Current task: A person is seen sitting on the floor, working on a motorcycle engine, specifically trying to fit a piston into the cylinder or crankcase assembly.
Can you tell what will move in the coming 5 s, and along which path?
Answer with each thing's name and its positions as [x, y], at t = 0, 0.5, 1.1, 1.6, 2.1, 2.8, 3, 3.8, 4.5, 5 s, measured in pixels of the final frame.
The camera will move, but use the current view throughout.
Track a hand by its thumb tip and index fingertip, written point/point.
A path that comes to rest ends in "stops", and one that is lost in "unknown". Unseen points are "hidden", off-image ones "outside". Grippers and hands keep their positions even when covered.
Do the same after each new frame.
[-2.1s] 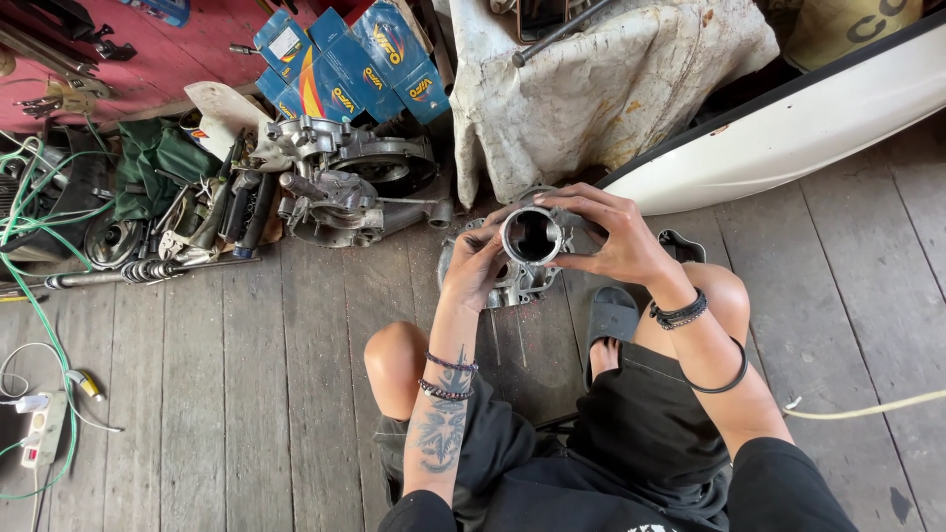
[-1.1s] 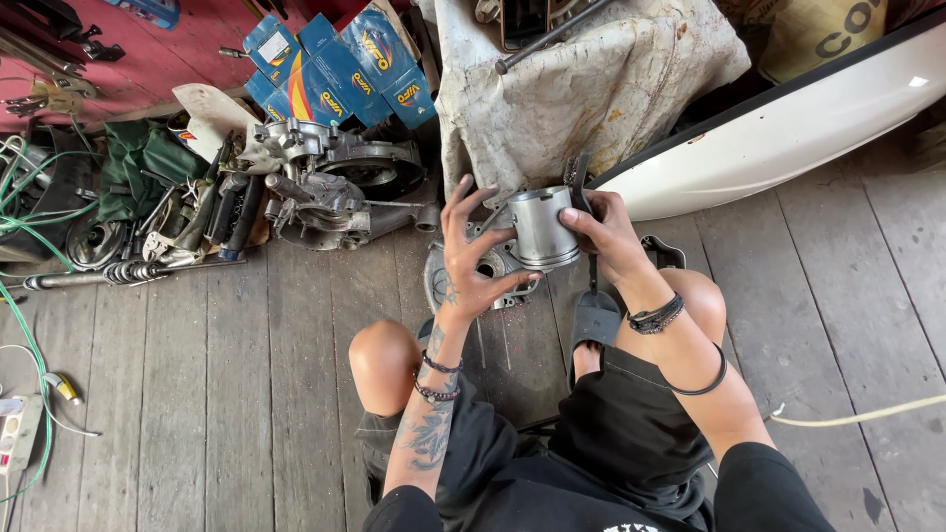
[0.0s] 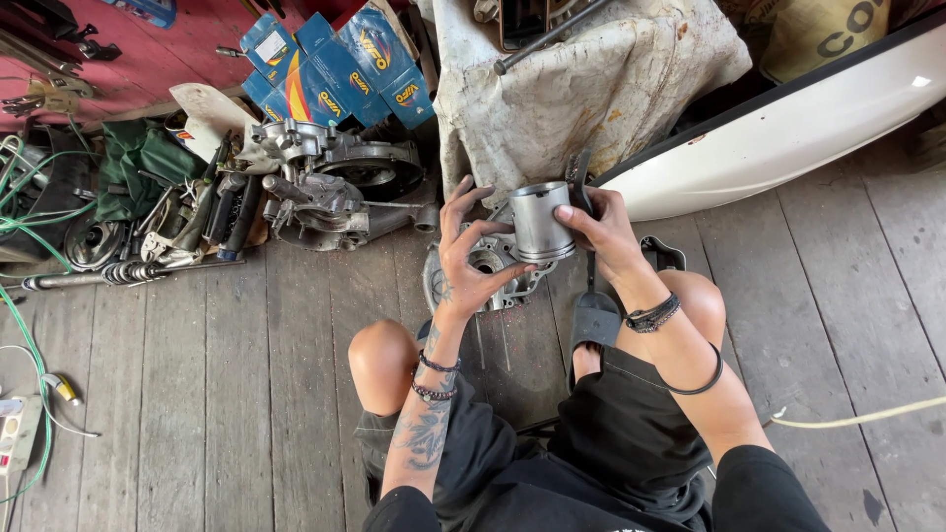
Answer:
silver metal piston: [542, 222] [544, 213] [544, 210] [542, 213] [550, 212] [545, 218] [545, 218] [571, 207] [543, 228] [539, 237]
black wire brush: [587, 217] [587, 213] [586, 211] [583, 213] [577, 221] [579, 219] [580, 218] [579, 222] [563, 233] [563, 240]
left hand: [541, 262]/[511, 232] [509, 230]/[503, 219] [539, 257]/[502, 204] [538, 254]/[499, 202] [547, 267]/[511, 211] [545, 262]/[507, 217] [547, 264]/[508, 220] [550, 254]/[505, 202] [504, 238]/[510, 236] [496, 241]/[513, 252]
right hand: [556, 208]/[568, 215] [555, 196]/[572, 213] [559, 191]/[577, 209] [557, 194]/[570, 207] [582, 178]/[567, 190] [568, 197]/[567, 200] [565, 202]/[566, 200] [608, 181]/[581, 176] [567, 190]/[548, 198] [556, 193]/[544, 209]

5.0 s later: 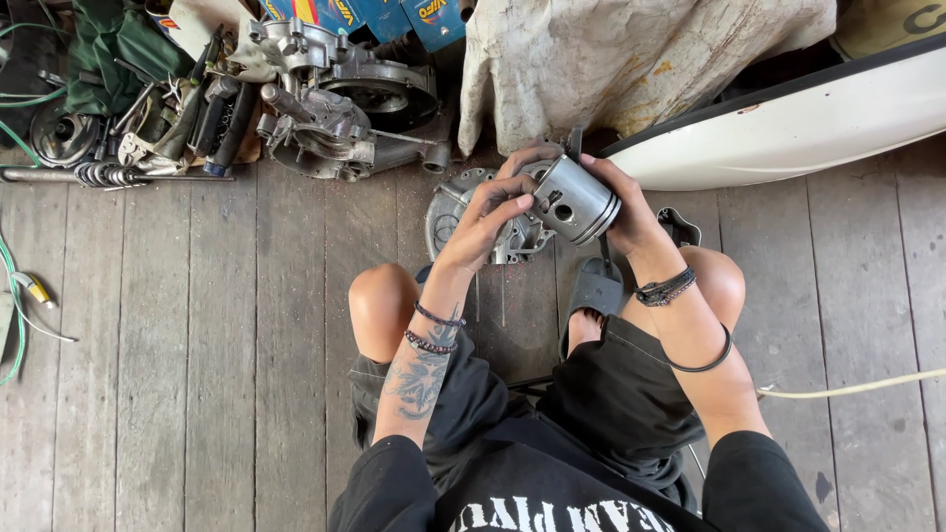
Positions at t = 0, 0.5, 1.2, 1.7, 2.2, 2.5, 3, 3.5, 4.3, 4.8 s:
silver metal piston: [573, 199] [572, 199] [507, 175] [508, 179] [499, 179] stops
black wire brush: [593, 205] [595, 206] [576, 174] [558, 187] [540, 220] [539, 220] [556, 197] [538, 218] [550, 205] [548, 209]
left hand: [534, 199]/[549, 213] [541, 201]/[544, 210] [508, 159]/[487, 169] [505, 152]/[501, 148] [494, 156]/[502, 175] [498, 154]/[506, 175] [491, 156]/[502, 168] [490, 152]/[499, 171] stops
right hand: [596, 152]/[576, 169] [586, 145]/[592, 178] [583, 163]/[564, 132] [551, 180]/[547, 130] [521, 217]/[522, 147] [525, 219]/[527, 147] [540, 194]/[551, 121] [519, 219]/[521, 140] [537, 202]/[538, 130] [534, 207]/[527, 141]

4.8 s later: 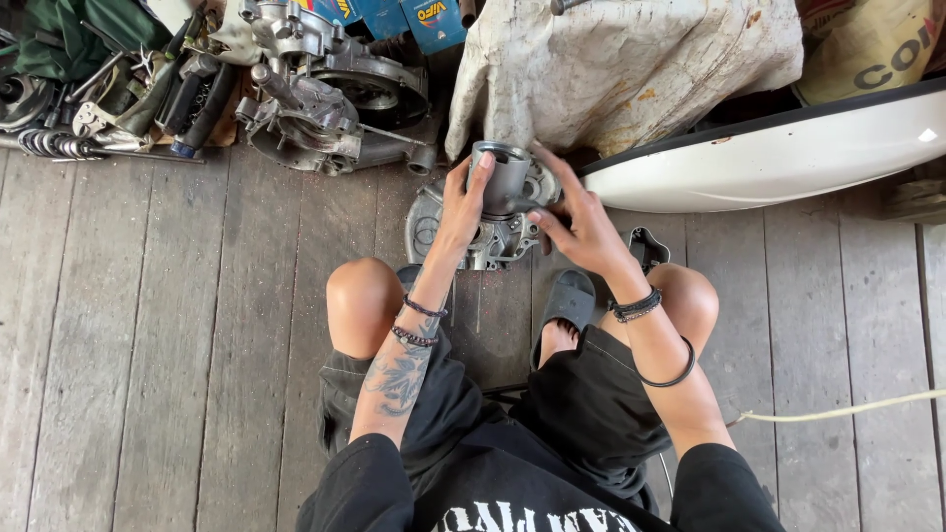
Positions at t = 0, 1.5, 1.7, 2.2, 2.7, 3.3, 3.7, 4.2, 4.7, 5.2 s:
left hand: [495, 153]/[502, 178] [496, 149]/[500, 180] [495, 150]/[499, 180] [500, 156]/[505, 179] [491, 146]/[500, 169] [499, 152]/[501, 172] [507, 157]/[499, 151] [507, 159]/[501, 159] stops
right hand: [532, 209]/[533, 143] [532, 195]/[542, 127] [531, 202]/[535, 143] [544, 203]/[546, 165] [535, 211]/[533, 189] [539, 212]/[530, 193] [526, 222]/[522, 202] [539, 208]/[533, 193] [538, 207]/[530, 200] [538, 213]/[529, 211]

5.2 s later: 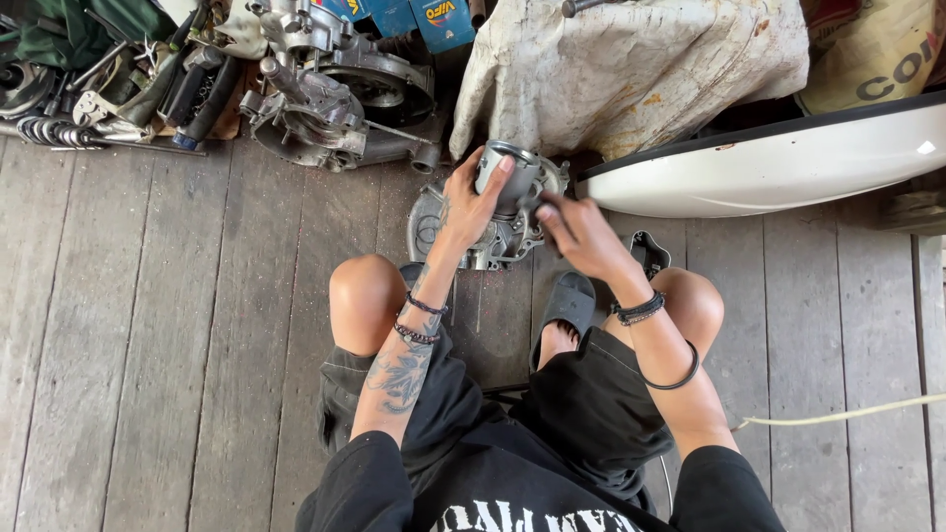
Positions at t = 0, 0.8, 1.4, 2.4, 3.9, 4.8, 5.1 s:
black wire brush: [554, 207] [564, 191] [547, 214] [538, 229] [553, 215] [571, 188] [557, 204]
right hand: [541, 211]/[532, 209] [557, 191]/[542, 209] [537, 221]/[529, 219] [534, 224]/[523, 225] [551, 208]/[535, 221] [574, 183]/[553, 196] [546, 210]/[541, 203]

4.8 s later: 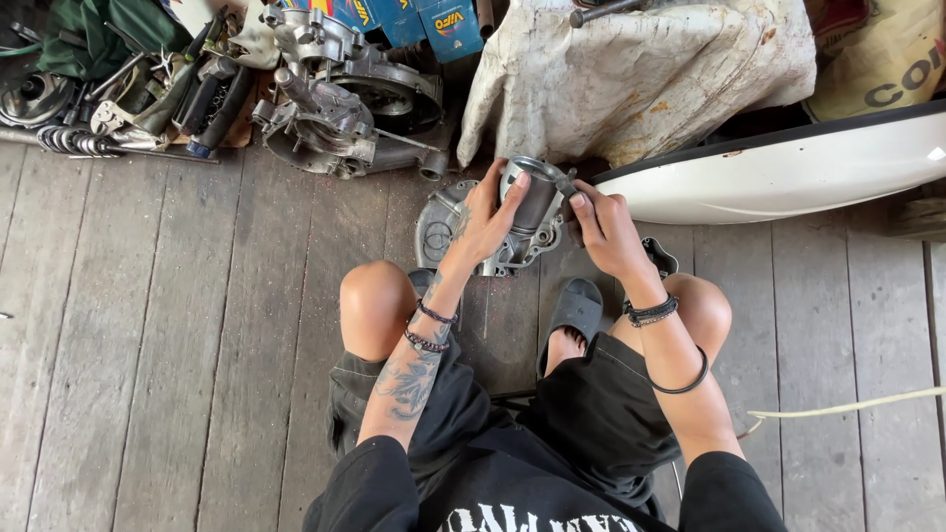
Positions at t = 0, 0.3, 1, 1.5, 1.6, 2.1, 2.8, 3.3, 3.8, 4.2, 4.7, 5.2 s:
silver metal piston: [529, 194] [524, 183] [518, 186] [519, 195] [523, 194] [516, 192] [507, 184] [512, 187] [525, 192] stops
black wire brush: [579, 197] [565, 212] [550, 235] [557, 230] [573, 207] [552, 229] [549, 227] [580, 196] [579, 203] [602, 192] [591, 200] [593, 200]
left hand: [526, 176]/[519, 164] [522, 170]/[513, 156] [527, 179]/[518, 161] [513, 160]/[493, 151] [516, 165]/[503, 155] [523, 174]/[498, 161] [517, 155]/[494, 138] [510, 174]/[513, 146] [538, 180]/[532, 156] [534, 181]/[532, 156] [535, 182]/[533, 157] [528, 176]/[531, 156]
right hand: [582, 192]/[561, 204] [554, 218]/[549, 211] [538, 236]/[531, 225] [552, 231]/[538, 220] [567, 210]/[552, 213] [540, 232]/[533, 215] [541, 229]/[530, 213] [572, 201]/[574, 195] [563, 206]/[569, 200] [577, 194]/[583, 190] [555, 215]/[569, 200] [559, 211]/[574, 198]

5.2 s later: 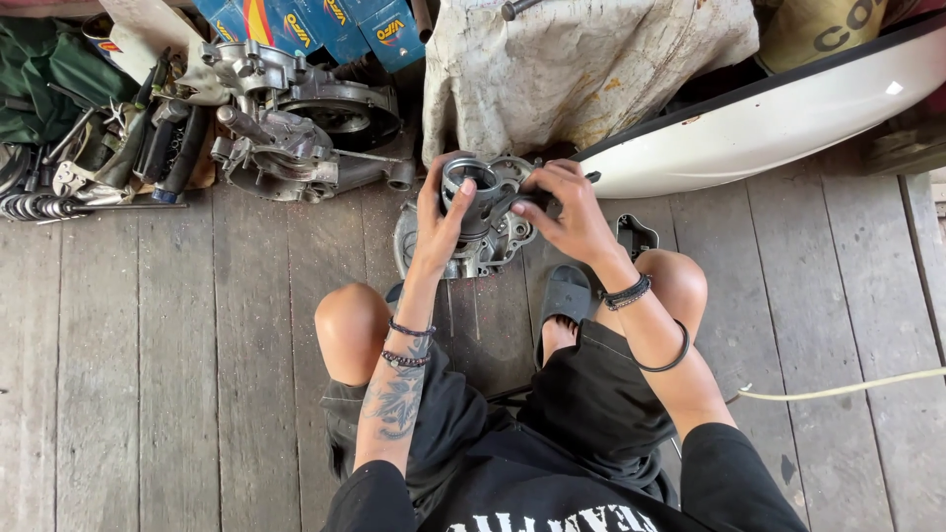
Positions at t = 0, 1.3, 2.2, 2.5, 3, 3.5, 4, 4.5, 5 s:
silver metal piston: [471, 195] [477, 202] [524, 374] [526, 384] [442, 267] [386, 261] [365, 261] [373, 262] [380, 265]
black wire brush: [544, 192] [537, 193] [637, 434] [614, 466] [572, 269] [523, 217] [506, 214] stops
left hand: [471, 181]/[474, 159] [478, 180]/[475, 172] [474, 358]/[513, 323] [506, 391]/[503, 330] [402, 271]/[446, 257] [359, 262]/[406, 244] [335, 264]/[376, 247] [344, 266]/[382, 250] [350, 269]/[388, 255]
right hand: [512, 208]/[525, 193] [527, 191]/[533, 186] [652, 372]/[641, 335] [624, 414]/[617, 373] [588, 243]/[591, 224] [526, 217]/[523, 212] [513, 225]/[516, 213] [461, 244]/[457, 219] [432, 272]/[414, 239]

